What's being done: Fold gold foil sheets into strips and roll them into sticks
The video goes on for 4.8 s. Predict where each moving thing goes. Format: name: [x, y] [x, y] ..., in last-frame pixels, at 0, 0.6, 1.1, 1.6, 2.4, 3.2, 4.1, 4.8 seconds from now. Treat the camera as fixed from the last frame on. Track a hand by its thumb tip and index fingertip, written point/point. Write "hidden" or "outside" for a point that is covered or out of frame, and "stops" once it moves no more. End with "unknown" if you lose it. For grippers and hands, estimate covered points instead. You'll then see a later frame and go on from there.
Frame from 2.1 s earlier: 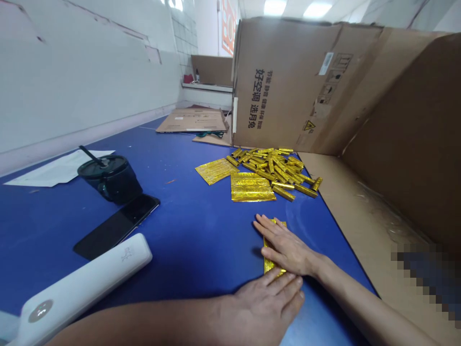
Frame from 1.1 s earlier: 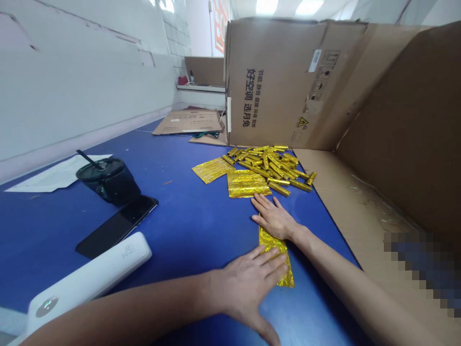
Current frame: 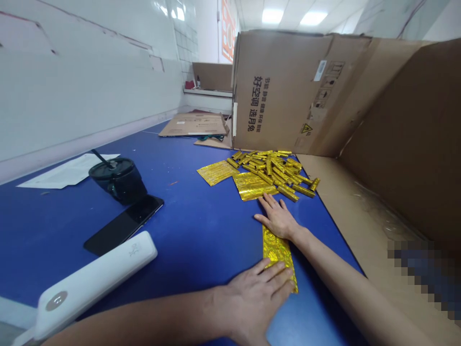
folded gold foil sheet: [278, 253] [274, 239] [277, 246] [277, 250] [278, 249] [279, 245] [276, 237] [277, 238]
left hand: outside/[299, 285] [305, 291]/[286, 250] [281, 324]/[274, 255] [282, 318]/[288, 280] [286, 316]/[289, 280] [275, 263]/[287, 253] [270, 254]/[283, 246] [271, 259]/[270, 253]
right hand: [255, 216]/[257, 198] [286, 216]/[287, 205] [286, 215]/[285, 205] [262, 211]/[264, 192] [259, 208]/[265, 191] [295, 287]/[281, 275] [293, 267]/[292, 272] [288, 252]/[289, 261]

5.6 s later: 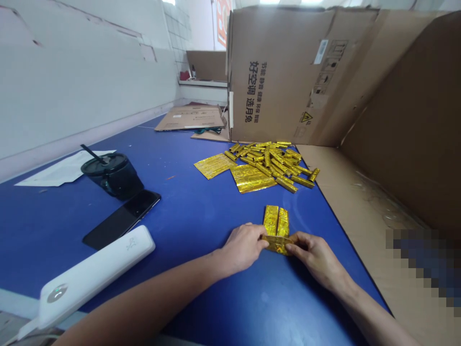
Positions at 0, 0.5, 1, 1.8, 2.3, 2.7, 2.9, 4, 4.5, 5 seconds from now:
left hand: [266, 242]/[267, 242] [266, 237]/[264, 235] [264, 236]/[265, 233] [269, 240]/[271, 234] [268, 238]/[267, 236] [271, 244]/[270, 245] [279, 265]/[276, 249] [280, 272]/[268, 235] [283, 276]/[267, 235] [280, 274]/[267, 233]
right hand: [288, 245]/[289, 252] [290, 245]/[286, 238] [290, 246]/[281, 247] [287, 249]/[277, 241] [288, 251]/[280, 248] [288, 261]/[282, 246] [287, 266]/[283, 245] [271, 300]/[267, 253] [274, 303]/[265, 258] [271, 317]/[266, 263]

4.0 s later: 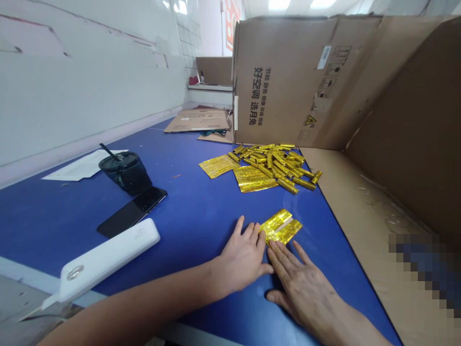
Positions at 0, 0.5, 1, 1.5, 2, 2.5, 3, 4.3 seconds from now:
folded gold foil sheet: [279, 229] [279, 229] [280, 230] [282, 244] [281, 243] [274, 240] [269, 238] [275, 262]
left hand: [275, 268]/[266, 233] [278, 271]/[265, 233] [275, 270]/[264, 231] [266, 246]/[263, 235] [262, 245]/[264, 231] [264, 233]/[257, 225] [264, 230]/[267, 221] [273, 233]/[269, 235]
right hand: [265, 294]/[264, 250] [269, 297]/[262, 255] [263, 308]/[262, 259] outside/[246, 272] [268, 295]/[255, 265] [266, 273]/[265, 242] [273, 257]/[266, 244] [282, 227]/[288, 240]

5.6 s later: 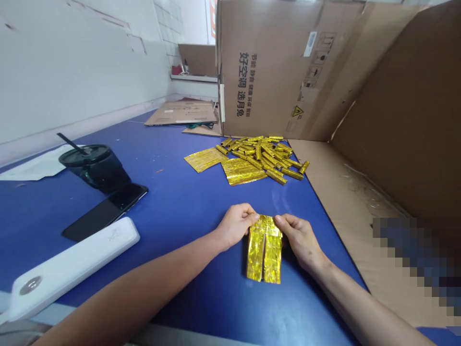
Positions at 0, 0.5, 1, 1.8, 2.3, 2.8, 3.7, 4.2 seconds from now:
folded gold foil sheet: [264, 249] [264, 243] [267, 235] [259, 216] [260, 221] [260, 223] stops
left hand: [260, 215]/[256, 220] [257, 210]/[255, 216] [255, 214]/[257, 204] [251, 202]/[254, 195] [252, 208]/[253, 210] [253, 212]/[256, 210] [252, 222]/[258, 207] [252, 223]/[256, 206]
right hand: [275, 218]/[278, 232] [273, 221]/[277, 232] [274, 219]/[273, 219] [269, 208]/[264, 207] [267, 211]/[264, 211] [272, 215]/[257, 205] [259, 215]/[255, 211] [256, 234]/[258, 208]

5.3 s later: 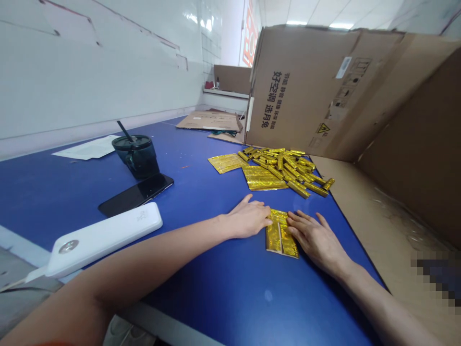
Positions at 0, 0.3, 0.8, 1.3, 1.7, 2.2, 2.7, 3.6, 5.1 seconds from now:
left hand: [271, 222]/[270, 216] [270, 229]/[267, 221] [270, 231]/[272, 223] [272, 236]/[278, 219] [271, 240]/[277, 223] [271, 240]/[275, 224] [273, 235]/[279, 221] [271, 225]/[278, 220] [276, 237]/[278, 234]
right hand: [290, 229]/[283, 222] [291, 229]/[285, 226] [282, 236]/[278, 216] [286, 239]/[279, 221] [286, 239]/[279, 222] [286, 253]/[269, 239] [283, 244]/[278, 248] [289, 233]/[280, 230] [283, 239]/[278, 237]

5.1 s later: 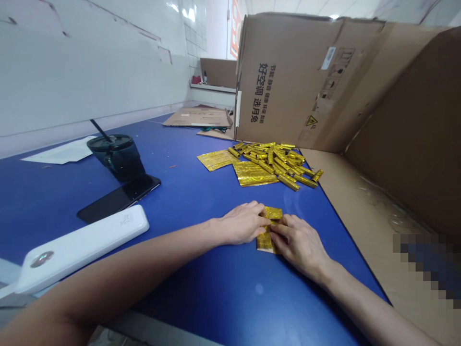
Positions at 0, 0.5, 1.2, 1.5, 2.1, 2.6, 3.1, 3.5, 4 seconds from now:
left hand: [267, 231]/[269, 228] [265, 231]/[269, 228] [269, 243]/[271, 228] [274, 249]/[273, 227] [271, 250]/[273, 228] [272, 249]/[276, 228] [268, 259]/[278, 225] [264, 274]/[277, 224] [268, 276]/[277, 223]
right hand: [273, 233]/[269, 231] [270, 241]/[267, 246] [273, 247]/[270, 253] [282, 240]/[278, 248] [281, 255]/[265, 241] [276, 263]/[266, 252] [280, 263]/[269, 255] [277, 251]/[275, 255] [277, 254]/[274, 256]

